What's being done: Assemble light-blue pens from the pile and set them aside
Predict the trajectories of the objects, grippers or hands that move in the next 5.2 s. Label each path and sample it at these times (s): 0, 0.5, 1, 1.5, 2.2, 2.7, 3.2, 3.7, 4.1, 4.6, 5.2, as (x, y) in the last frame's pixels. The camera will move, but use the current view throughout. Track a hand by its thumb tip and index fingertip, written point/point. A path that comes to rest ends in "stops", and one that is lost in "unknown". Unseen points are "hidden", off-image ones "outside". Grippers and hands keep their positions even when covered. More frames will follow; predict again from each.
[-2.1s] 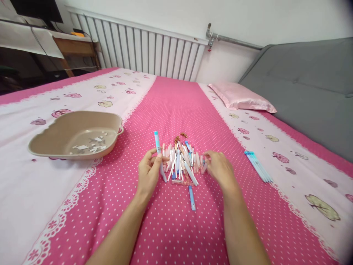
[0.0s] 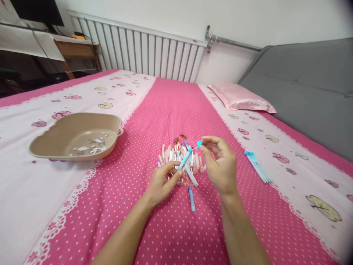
light-blue pen: (184, 161) (186, 160) (185, 161) (175, 153) (159, 151) (176, 138) (229, 148) (286, 167) (273, 165) (263, 163) (265, 163)
small turquoise end cap: (199, 144) (195, 145) (193, 147) (177, 138) (151, 134) (172, 119) (228, 125) (285, 150) (270, 151) (258, 151) (259, 152)
left hand: (183, 172)/(184, 167) (184, 173)/(185, 167) (183, 173)/(184, 167) (178, 166)/(177, 161) (167, 157)/(163, 153) (157, 154)/(158, 150) (151, 177)/(146, 166) (142, 253)/(139, 215) (139, 244)/(136, 210) (139, 242)/(136, 209) (142, 246)/(138, 212)
right hand: (201, 147)/(203, 139) (198, 148)/(200, 141) (195, 149)/(196, 141) (197, 149)/(196, 142) (168, 173)/(168, 169) (179, 161)/(179, 157) (230, 167)/(227, 163) (289, 182)/(288, 182) (280, 177)/(281, 177) (273, 173)/(275, 173) (273, 174)/(274, 173)

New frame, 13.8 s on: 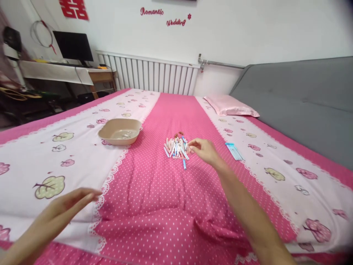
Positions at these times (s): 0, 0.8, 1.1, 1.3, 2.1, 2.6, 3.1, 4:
pale blue pen barrel: (184, 154) (185, 156) (185, 152) (182, 142) (161, 142) (161, 142) (165, 143) (170, 145)
thin white pen refill: hidden hidden hidden hidden hidden (174, 143) (178, 132) (180, 131)
left hand: (106, 187)/(109, 188) (168, 143)/(168, 143) (164, 144)/(164, 145) (171, 146)/(169, 146) (164, 144)/(162, 145) (163, 144)/(162, 145) (166, 146)/(166, 145) (169, 147)/(170, 146)
right hand: (191, 148)/(188, 147) (184, 154)/(185, 151) (186, 152)/(185, 148) (182, 145)/(180, 139) (176, 151)/(171, 153) (175, 144)/(172, 145) (179, 131)/(177, 131) (183, 130)/(185, 122)

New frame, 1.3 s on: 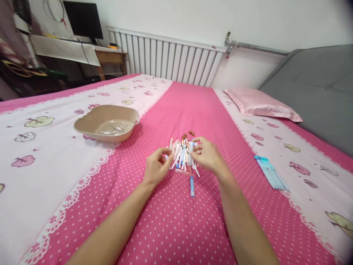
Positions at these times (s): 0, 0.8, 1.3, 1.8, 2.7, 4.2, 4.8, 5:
pale blue pen barrel: (191, 150) (161, 146) (160, 145) (166, 148) (173, 153) (157, 144) stops
thin white pen refill: hidden hidden (180, 149) (188, 136) (193, 138) (154, 137) stops
left hand: (173, 156)/(172, 154) (163, 150)/(162, 150) (163, 150)/(162, 150) (167, 153)/(167, 151) (171, 157)/(173, 154) (161, 149)/(161, 149) stops
right hand: (191, 155)/(190, 144) (180, 161)/(174, 162) (181, 152)/(176, 152) (190, 135)/(187, 133) (199, 136)/(205, 121) (207, 147)/(201, 140) (204, 154)/(205, 161) (204, 152)/(204, 157)

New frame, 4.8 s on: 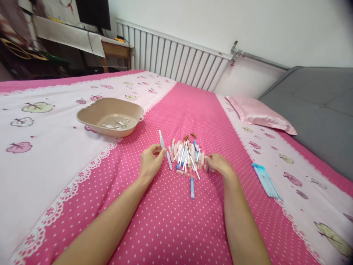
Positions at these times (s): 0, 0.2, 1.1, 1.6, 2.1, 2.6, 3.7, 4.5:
pale blue pen barrel: (162, 142) (162, 142) (163, 143) (165, 143) (176, 150) (181, 156) stops
thin white pen refill: (161, 135) (161, 135) (162, 135) (163, 135) (179, 142) hidden hidden hidden
light-blue pen cap with turquoise tip: (198, 156) (198, 156) (197, 154) (198, 156) (200, 144) (201, 141) (192, 146) (191, 146)
left hand: (166, 148)/(164, 148) (167, 149)/(165, 148) (168, 149)/(165, 149) (168, 149)/(166, 149) (176, 157)/(175, 157) (179, 163)/(180, 163) stops
right hand: (205, 156)/(205, 164) (206, 155)/(204, 160) (196, 158)/(195, 150) (200, 153)/(198, 151) (205, 138)/(207, 136) (209, 135)/(212, 131) (197, 140)/(198, 135) (193, 143)/(194, 135)

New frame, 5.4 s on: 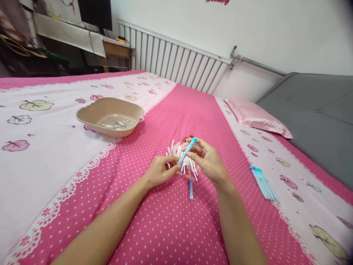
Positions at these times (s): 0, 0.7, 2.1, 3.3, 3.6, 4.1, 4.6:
pale blue pen barrel: (182, 158) (181, 161) (180, 165) (182, 165) (179, 168) stops
light-blue pen cap with turquoise tip: (191, 145) (191, 146) (189, 146) (187, 146) (186, 144) (186, 144) (184, 146)
left hand: (181, 166)/(182, 166) (179, 167)/(180, 174) (183, 170)/(182, 175) (185, 172)/(183, 174) (182, 169)/(185, 174) (184, 170)/(185, 175) (185, 174)/(177, 175)
right hand: (186, 153)/(187, 142) (186, 154)/(185, 143) (182, 155)/(184, 143) (181, 156)/(182, 144) (184, 155)/(180, 143) (183, 154)/(182, 145) (179, 158)/(180, 148)

